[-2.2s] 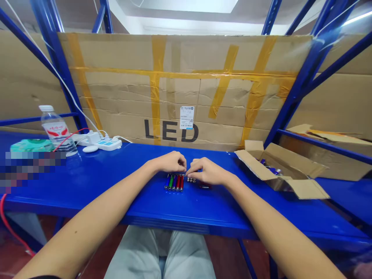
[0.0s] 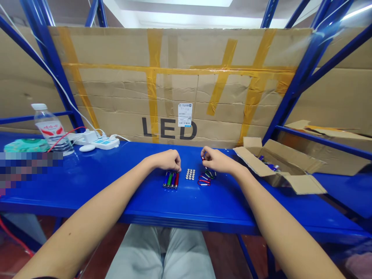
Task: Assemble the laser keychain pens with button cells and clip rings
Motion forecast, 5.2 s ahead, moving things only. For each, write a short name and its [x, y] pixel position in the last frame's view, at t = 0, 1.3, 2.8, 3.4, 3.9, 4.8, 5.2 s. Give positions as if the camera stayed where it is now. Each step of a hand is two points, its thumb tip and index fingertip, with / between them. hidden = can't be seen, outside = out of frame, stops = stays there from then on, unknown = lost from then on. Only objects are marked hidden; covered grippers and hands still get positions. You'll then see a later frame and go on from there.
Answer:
silver button cell: [191, 170] [191, 169] hidden [190, 155] [195, 154] hidden hidden
left hand: [180, 171]/[177, 172] [186, 166]/[193, 171] [185, 167]/[186, 166] [190, 157]/[191, 157] [195, 155]/[198, 156] [185, 164]/[188, 167] [186, 166]/[189, 168]
right hand: [205, 163]/[203, 158] [205, 162]/[200, 155] [203, 165]/[200, 164] [202, 163]/[197, 162] stops

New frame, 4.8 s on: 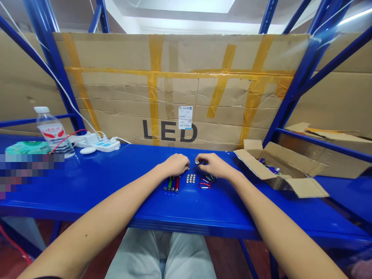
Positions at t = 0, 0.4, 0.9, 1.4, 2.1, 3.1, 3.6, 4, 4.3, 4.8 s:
red laser pen: [199, 162] [200, 162] [199, 161] [198, 161] [196, 163] [198, 158] [197, 158] stops
silver button cell: [188, 168] [188, 169] [188, 169] [196, 157] hidden hidden hidden hidden hidden hidden
silver pen end cap: hidden hidden hidden hidden hidden [179, 166] [189, 152] [190, 155] stops
left hand: [186, 167]/[188, 170] [187, 169]/[190, 171] [187, 169]/[187, 171] [194, 157]/[199, 160] [196, 156]/[202, 155] [179, 163]/[181, 163] [189, 152]/[189, 154] [192, 155]/[191, 156] stops
right hand: [201, 166]/[196, 165] [201, 166]/[197, 165] [201, 166]/[198, 165] [199, 164]/[197, 164] [196, 164]/[195, 162] [197, 159]/[196, 158] [196, 161]/[192, 158] [195, 160]/[189, 158] [194, 159]/[197, 158] [195, 158]/[194, 163]

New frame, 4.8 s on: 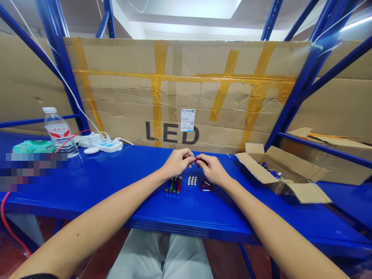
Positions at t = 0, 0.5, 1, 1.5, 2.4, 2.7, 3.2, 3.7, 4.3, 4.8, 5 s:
red laser pen: [197, 160] [199, 160] [196, 160] [197, 161] [197, 160] [196, 162] [197, 153] [172, 150] [182, 151] [187, 157] [187, 158]
red carabiner clip: [206, 189] [206, 189] [206, 189] [206, 189] [206, 189] [206, 189] [206, 189] [203, 189] [200, 166] [197, 162] [197, 164]
left hand: [194, 159]/[194, 160] [194, 159]/[194, 160] [194, 159]/[195, 161] [193, 161]/[194, 162] [193, 160]/[196, 160] [193, 163]/[195, 163] [189, 154]/[188, 154] [175, 141]/[172, 143] [191, 152]/[190, 153] [194, 158]/[195, 160] [194, 159]/[195, 161]
right hand: [197, 161]/[196, 165] [194, 166]/[197, 160] [197, 159]/[197, 165] [197, 162]/[197, 165] [198, 160]/[196, 165] [197, 162]/[199, 169] [204, 152]/[207, 157] [207, 191]/[206, 192] [202, 165]/[203, 166] [196, 161]/[199, 163] [196, 164]/[199, 166]

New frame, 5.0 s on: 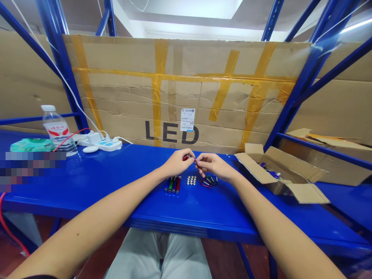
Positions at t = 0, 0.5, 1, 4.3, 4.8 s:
red laser pen: [187, 157] [190, 160] [187, 156] [197, 158] [197, 154]
right hand: [195, 163]/[198, 165] [194, 165]/[196, 164] [194, 162]/[192, 160] [199, 159]/[200, 160] [201, 157]/[198, 159]

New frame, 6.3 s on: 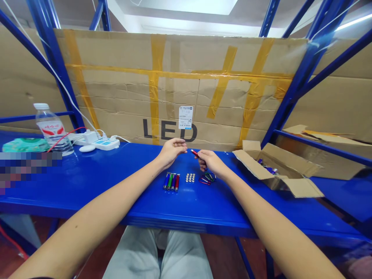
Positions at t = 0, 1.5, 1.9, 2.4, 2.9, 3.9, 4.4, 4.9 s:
red laser pen: [196, 154] [199, 153] [199, 153] [199, 154] [203, 152] [202, 153] [199, 153] [192, 161]
left hand: [188, 149]/[186, 142] [172, 135]/[185, 142] [172, 133]/[185, 140] [172, 133]/[185, 140] [172, 134]/[185, 141] [172, 135]/[185, 142] [181, 137]/[187, 145] [189, 160]/[189, 161]
right hand: [195, 152]/[197, 157] [200, 152]/[199, 158] [200, 152]/[200, 159] [200, 152]/[200, 159] [203, 152]/[203, 158] [203, 153]/[202, 159] [201, 153]/[200, 158] [195, 163]/[192, 161]

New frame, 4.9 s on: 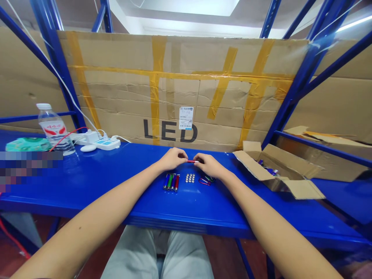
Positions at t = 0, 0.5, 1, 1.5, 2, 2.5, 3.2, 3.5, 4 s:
red laser pen: [177, 182] [177, 182] [177, 182] [180, 189] [200, 178] [209, 159] [207, 161] [207, 161] [202, 161]
left hand: [189, 160]/[189, 161] [185, 166]/[187, 168] [178, 173]/[178, 173] [180, 164]/[180, 166] [186, 166]/[192, 169] [187, 171]/[192, 175] [186, 174]/[194, 180] [184, 173]/[192, 178] [182, 174]/[184, 176]
right hand: [195, 163]/[192, 162] [195, 168]/[192, 168] [185, 177]/[178, 182] [184, 183]/[178, 189] [200, 182]/[197, 180] [206, 159]/[207, 157] [203, 159]/[202, 155] [203, 158]/[199, 153] [197, 166]/[199, 162]

